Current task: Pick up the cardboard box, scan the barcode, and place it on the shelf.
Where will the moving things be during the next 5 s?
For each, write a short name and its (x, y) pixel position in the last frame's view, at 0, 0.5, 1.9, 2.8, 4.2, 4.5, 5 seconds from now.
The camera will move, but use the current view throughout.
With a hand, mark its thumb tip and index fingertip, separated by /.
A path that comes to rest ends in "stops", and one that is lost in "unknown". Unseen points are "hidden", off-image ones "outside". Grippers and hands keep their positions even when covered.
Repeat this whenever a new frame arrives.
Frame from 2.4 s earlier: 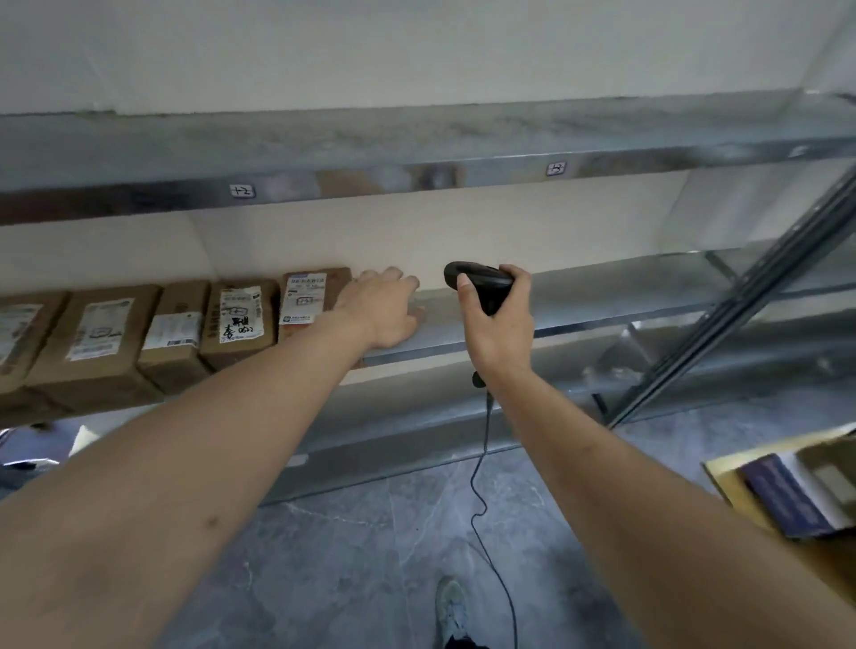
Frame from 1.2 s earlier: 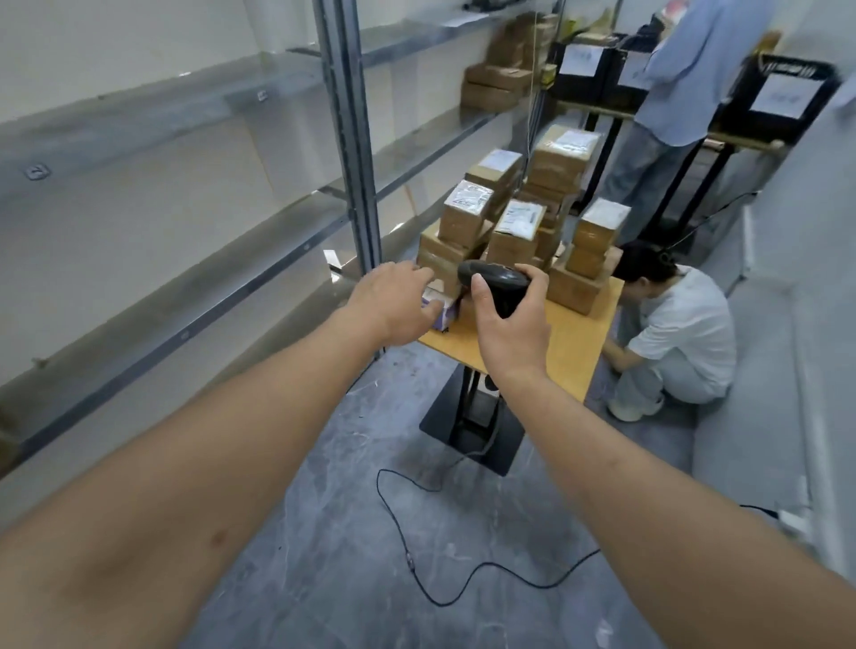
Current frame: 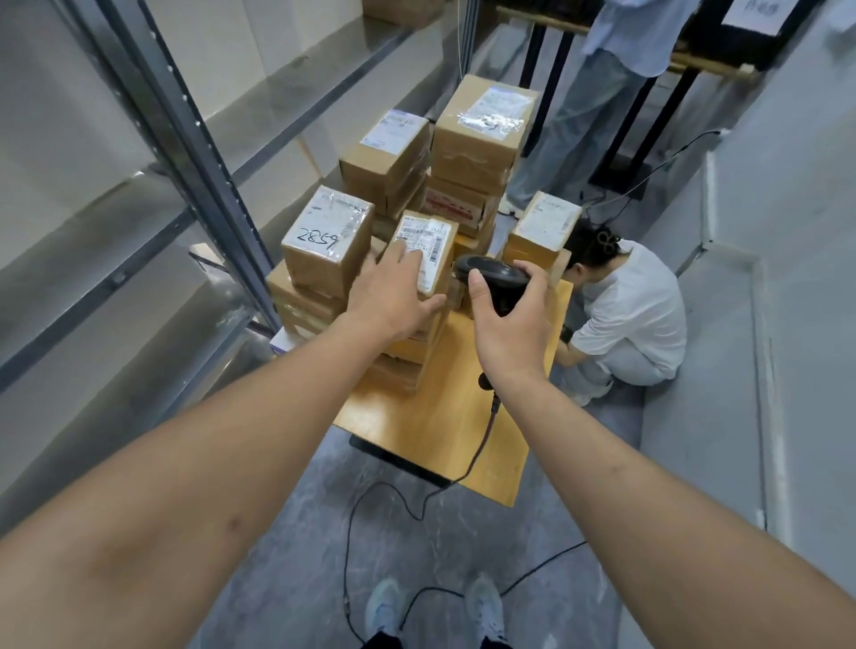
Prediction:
black handheld barcode scanner: (494, 281) (501, 289) outside outside outside outside outside
small narrow cardboard box with white label: (420, 256) (435, 276) outside outside outside outside outside
left hand: (445, 296)/(416, 249) (434, 304)/(398, 257) outside outside outside outside outside
right hand: (481, 275)/(512, 265) (485, 286)/(510, 271) outside outside outside outside outside

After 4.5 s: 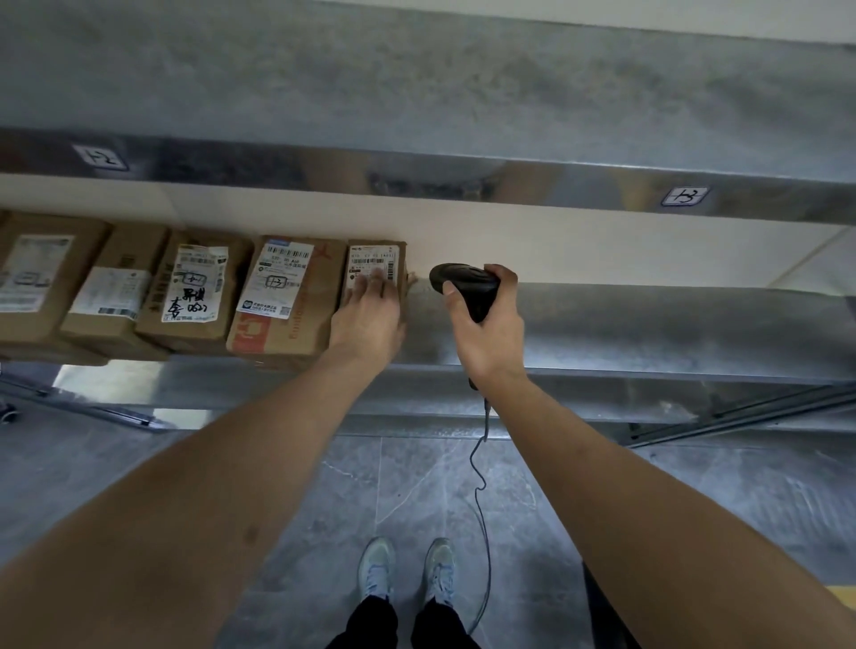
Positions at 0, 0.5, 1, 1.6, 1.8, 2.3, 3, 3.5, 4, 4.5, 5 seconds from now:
black handheld barcode scanner: (467, 286) (487, 285) (546, 282) (825, 626) outside hidden outside outside outside outside outside
left hand: (400, 326)/(383, 280) (427, 311)/(407, 290) (463, 309)/(450, 270) (647, 497)/(645, 416) outside/(824, 571) outside outside outside outside outside outside
right hand: (454, 284)/(486, 266) (474, 284)/(506, 264) (530, 277)/(576, 259) (808, 606)/outside outside unknown

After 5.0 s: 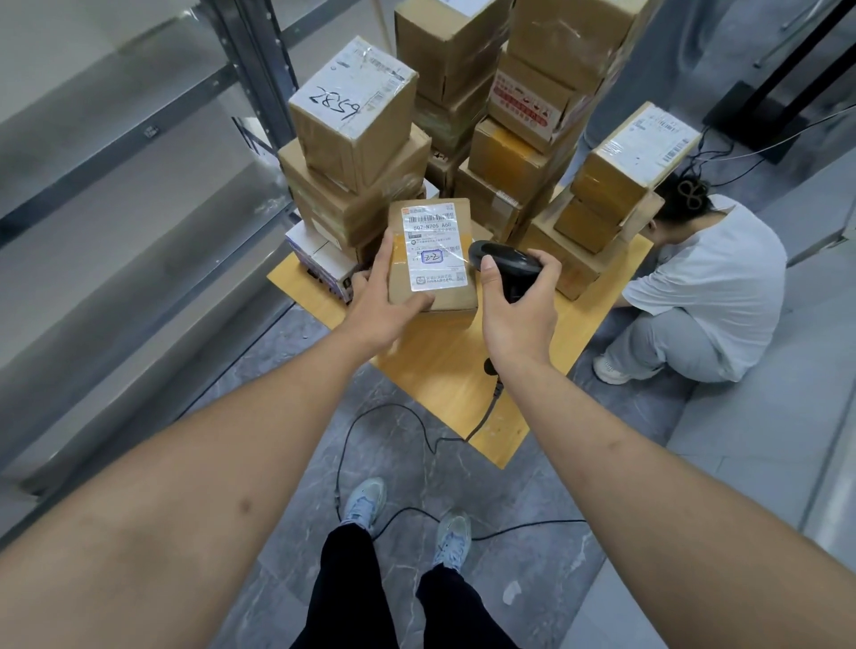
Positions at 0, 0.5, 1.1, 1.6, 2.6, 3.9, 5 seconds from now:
black handheld barcode scanner: (507, 268) (511, 276) (473, 306) (26, 431) outside outside outside
cardboard box with orange tape and blue-marked label: (432, 257) (447, 265) (409, 333) (107, 370) outside outside outside
left hand: (433, 292)/(388, 231) (422, 303)/(407, 241) (381, 384)/(369, 299) (41, 539)/outside outside outside outside
right hand: (490, 263)/(523, 256) (493, 269)/(527, 263) (452, 306)/(493, 285) outside/(61, 358) outside outside outside

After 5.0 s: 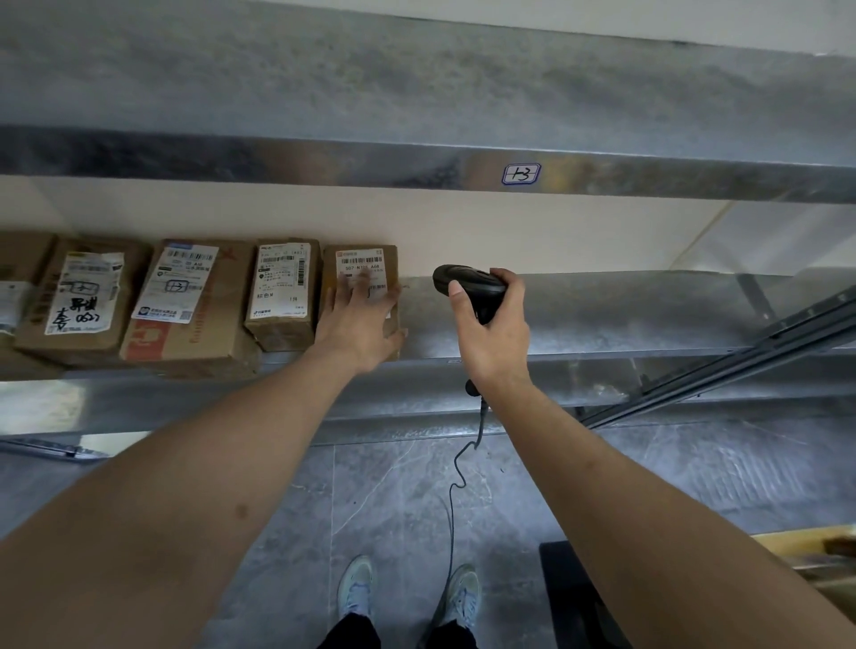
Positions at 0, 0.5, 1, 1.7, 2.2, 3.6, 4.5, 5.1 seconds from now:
black handheld barcode scanner: (472, 289) (493, 300) (707, 441) outside outside outside outside outside
left hand: (405, 327)/(395, 282) (417, 324)/(407, 280) (594, 405)/(575, 355) outside outside outside outside outside
right hand: (458, 285)/(489, 272) (478, 294)/(515, 282) (690, 424)/(743, 425) outside outside outside outside outside

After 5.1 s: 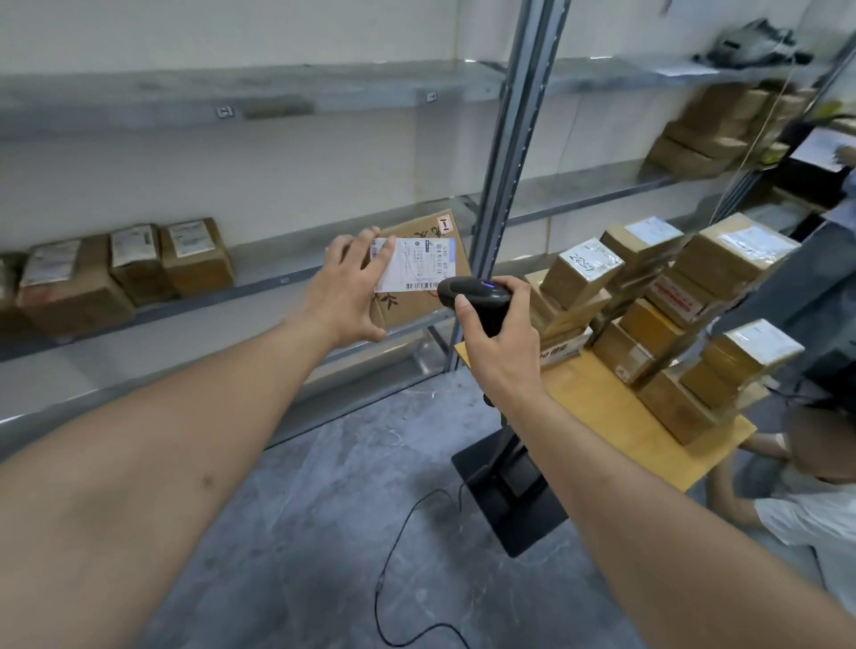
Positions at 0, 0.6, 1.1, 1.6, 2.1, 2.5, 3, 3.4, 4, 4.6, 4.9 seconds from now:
black handheld barcode scanner: (477, 300) (368, 250) (342, 212) (310, 197) (291, 202) (296, 203) (306, 193) (326, 186) (455, 228) (632, 280) (642, 292)
flat cardboard box with slanted label and red sticker: (416, 268) (319, 236) (289, 228) (262, 229) (249, 237) (254, 243) stops
left hand: (390, 338)/(387, 233) (326, 297)/(289, 226) (318, 253)/(267, 224) (299, 233)/(246, 227) (289, 238)/(238, 230) (277, 238)/(236, 226) (270, 221)/(250, 210) (295, 205)/(283, 195) (407, 237)/(400, 224) (573, 278)/(560, 258) (594, 282)/(582, 249)
right hand: (465, 300)/(492, 280) (352, 248)/(382, 231) (330, 208)/(351, 203) (300, 193)/(317, 191) (281, 199)/(298, 195) (286, 200)/(302, 198) (295, 188)/(315, 185) (313, 178)/(341, 176) (442, 214)/(481, 215) (623, 267)/(652, 270) (635, 281)/(659, 285)

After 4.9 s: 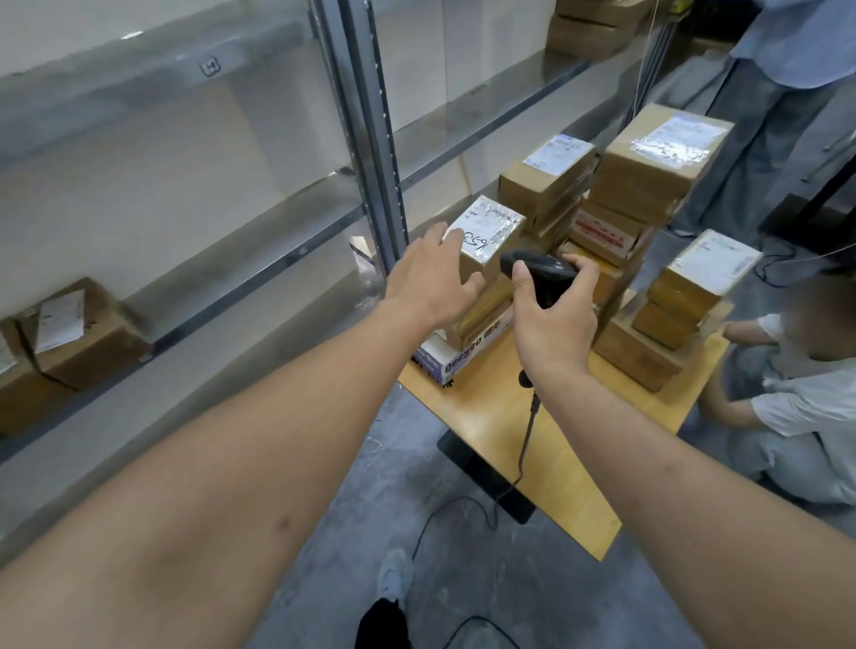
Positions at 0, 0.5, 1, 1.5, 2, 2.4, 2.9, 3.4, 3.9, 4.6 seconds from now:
black handheld barcode scanner: (540, 274) (541, 267) (451, 268) (281, 295) (129, 271) (134, 240) (159, 229) (155, 230) (152, 231) (137, 216)
small cardboard box with handwritten 6582: (483, 238) (475, 236) (396, 239) (251, 269) (124, 269) (112, 274) (130, 279) (124, 277) (118, 279) (87, 256)
left hand: (482, 271)/(458, 228) (483, 253)/(461, 221) (396, 288)/(374, 220) (231, 323)/(216, 251) (124, 298)/(88, 255) (124, 271)/(105, 269) (149, 269)/(116, 274) (149, 278)/(113, 281) (145, 273)/(119, 263) (116, 254)/(106, 255)
right hand: (526, 265)/(561, 257) (528, 259)/(559, 253) (435, 265)/(466, 243) (262, 303)/(290, 261) (98, 273)/(142, 244) (108, 238)/(149, 222) (141, 228)/(167, 221) (138, 228)/(164, 218) (136, 230)/(161, 219) (116, 216)/(147, 202)

